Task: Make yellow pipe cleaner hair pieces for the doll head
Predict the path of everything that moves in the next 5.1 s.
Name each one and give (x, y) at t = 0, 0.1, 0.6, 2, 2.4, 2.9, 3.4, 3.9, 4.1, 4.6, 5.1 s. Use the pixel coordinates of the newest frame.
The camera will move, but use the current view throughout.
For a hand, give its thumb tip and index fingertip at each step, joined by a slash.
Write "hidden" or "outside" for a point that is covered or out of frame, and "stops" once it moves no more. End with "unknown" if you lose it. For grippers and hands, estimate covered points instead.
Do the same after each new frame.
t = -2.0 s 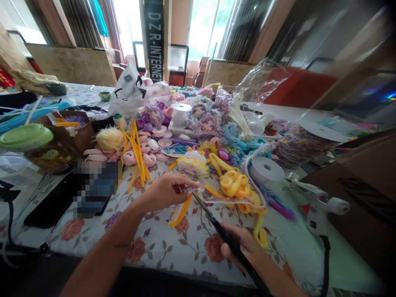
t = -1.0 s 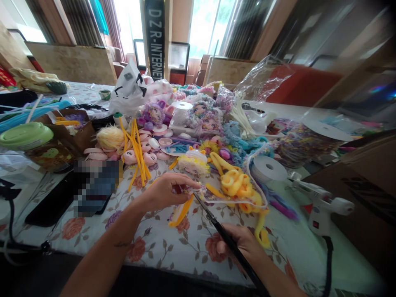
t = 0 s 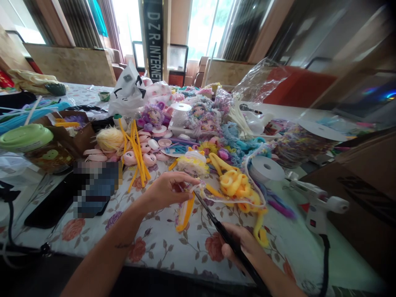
yellow pipe cleaner hair piece with pastel trim: (185, 210) (184, 210) (183, 210) (191, 216) (195, 203) (201, 203) (202, 206) (202, 208) (202, 208) (202, 207) (203, 205)
left hand: (193, 195)/(199, 183) (193, 195)/(199, 184) (193, 196)/(200, 186) (196, 193)/(202, 183) (195, 187)/(196, 183) (197, 190)/(197, 181) (197, 190)/(198, 184) (197, 192)/(199, 185) (196, 192)/(199, 185) (197, 190)/(198, 182) (197, 189)/(198, 180)
right hand: (220, 245)/(220, 251) (220, 245)/(221, 252) (217, 245)/(221, 252) (211, 242)/(221, 251) (218, 243)/(221, 248) (226, 236)/(234, 243) (224, 236)/(232, 244) (221, 240)/(225, 249) (222, 239)/(225, 250) (225, 235)/(229, 242) (224, 232)/(226, 241)

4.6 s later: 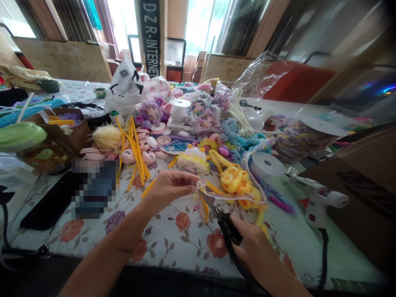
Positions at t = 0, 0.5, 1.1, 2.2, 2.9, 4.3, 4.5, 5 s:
black-handled scissors: (227, 228) (226, 226) (225, 226) (205, 231) (215, 192) (218, 192) (217, 192) (226, 221)
yellow pipe cleaner hair piece with pastel trim: (204, 205) (205, 203) (204, 202) (192, 191) (201, 202) (195, 203) (195, 203) (200, 196)
long pastel braided trim: (235, 197) (234, 197) (234, 197) (235, 198) (254, 199) (246, 199) (247, 199) (238, 198)
left hand: (198, 188)/(198, 179) (198, 187)/(199, 178) (198, 186)/(199, 177) (189, 174)/(189, 168) (199, 186)/(199, 178) (201, 190)/(199, 182) (200, 189)/(199, 182) (195, 181)/(193, 173)
right hand: (226, 232)/(231, 239) (225, 229)/(227, 237) (223, 231)/(227, 237) (217, 239)/(216, 237) (203, 188)/(201, 189) (202, 189)/(203, 193) (202, 189)/(203, 194) (221, 222)/(232, 230)

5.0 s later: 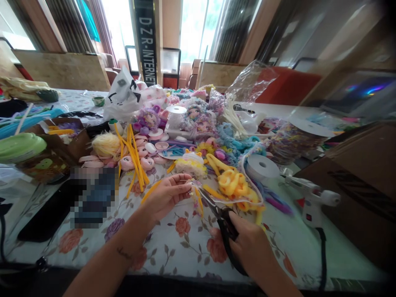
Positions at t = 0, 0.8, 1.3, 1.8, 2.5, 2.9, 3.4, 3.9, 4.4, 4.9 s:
black-handled scissors: (225, 224) (223, 226) (221, 222) (221, 222) (221, 221) (222, 222) (222, 220) (228, 267) (202, 232) (210, 236)
yellow pipe cleaner hair piece with pastel trim: (197, 200) (200, 203) (202, 205) (202, 206) (203, 207) (203, 209) (202, 208) (194, 189) (190, 201) (193, 210)
long pastel braided trim: (234, 200) (234, 200) (234, 200) (233, 200) (232, 200) (232, 201) (232, 200) (230, 199) (233, 201) (249, 204)
left hand: (192, 185)/(191, 178) (197, 188)/(195, 181) (198, 190)/(195, 182) (198, 191)/(196, 182) (198, 191)/(197, 183) (197, 190)/(197, 182) (198, 191)/(197, 183) (187, 179)/(185, 172) (188, 179)/(185, 172) (194, 185)/(192, 179)
right hand: (220, 225)/(230, 233) (222, 230)/(230, 238) (223, 226)/(229, 234) (227, 226)/(231, 234) (224, 224)/(230, 232) (222, 223)/(233, 232) (227, 223)/(232, 236) (223, 264)/(237, 259) (213, 238)/(207, 231) (194, 191)/(193, 167)

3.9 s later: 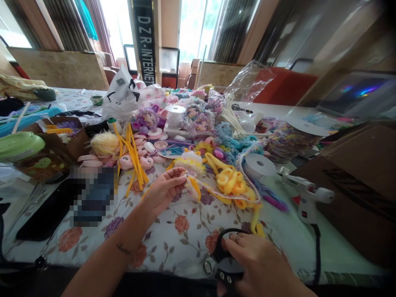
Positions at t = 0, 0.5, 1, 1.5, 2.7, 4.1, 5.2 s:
black-handled scissors: (226, 262) (201, 230) (209, 232) stops
yellow pipe cleaner hair piece with pastel trim: (193, 187) (190, 199) (192, 208) (195, 204) (192, 206) (194, 205) (192, 199)
long pastel braided trim: (229, 196) (231, 198) (246, 201) (246, 200) stops
left hand: (186, 178)/(184, 170) (187, 177)/(184, 171) (194, 183)/(191, 178) (201, 190)/(198, 184) (199, 187)/(196, 188) (196, 184)/(193, 186) (196, 184)/(191, 175)
right hand: (222, 260)/(235, 255) (212, 235)/(206, 228) (193, 189)/(192, 165) (197, 188)/(194, 172) (196, 184)/(199, 188) (194, 185)/(200, 190) (197, 185)/(200, 186)

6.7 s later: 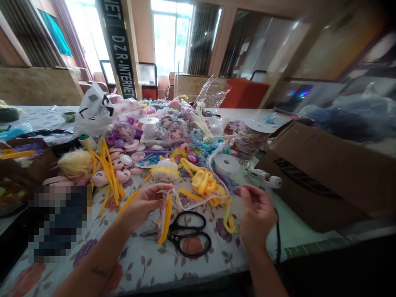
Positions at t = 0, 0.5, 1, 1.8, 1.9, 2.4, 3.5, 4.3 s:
white hot glue gun: (266, 179) (267, 183) (229, 216) (199, 218) stops
yellow pipe cleaner hair piece with pastel trim: (165, 217) (171, 209) (169, 202) stops
long pastel braided trim: (206, 200) (205, 200) (194, 201) (205, 197) stops
left hand: (169, 200)/(171, 188) (168, 196)/(166, 189) (167, 194)/(161, 187) stops
right hand: (243, 189)/(245, 186) (258, 192)/(264, 197) (210, 227)/(208, 226) (186, 225)/(187, 234) stops

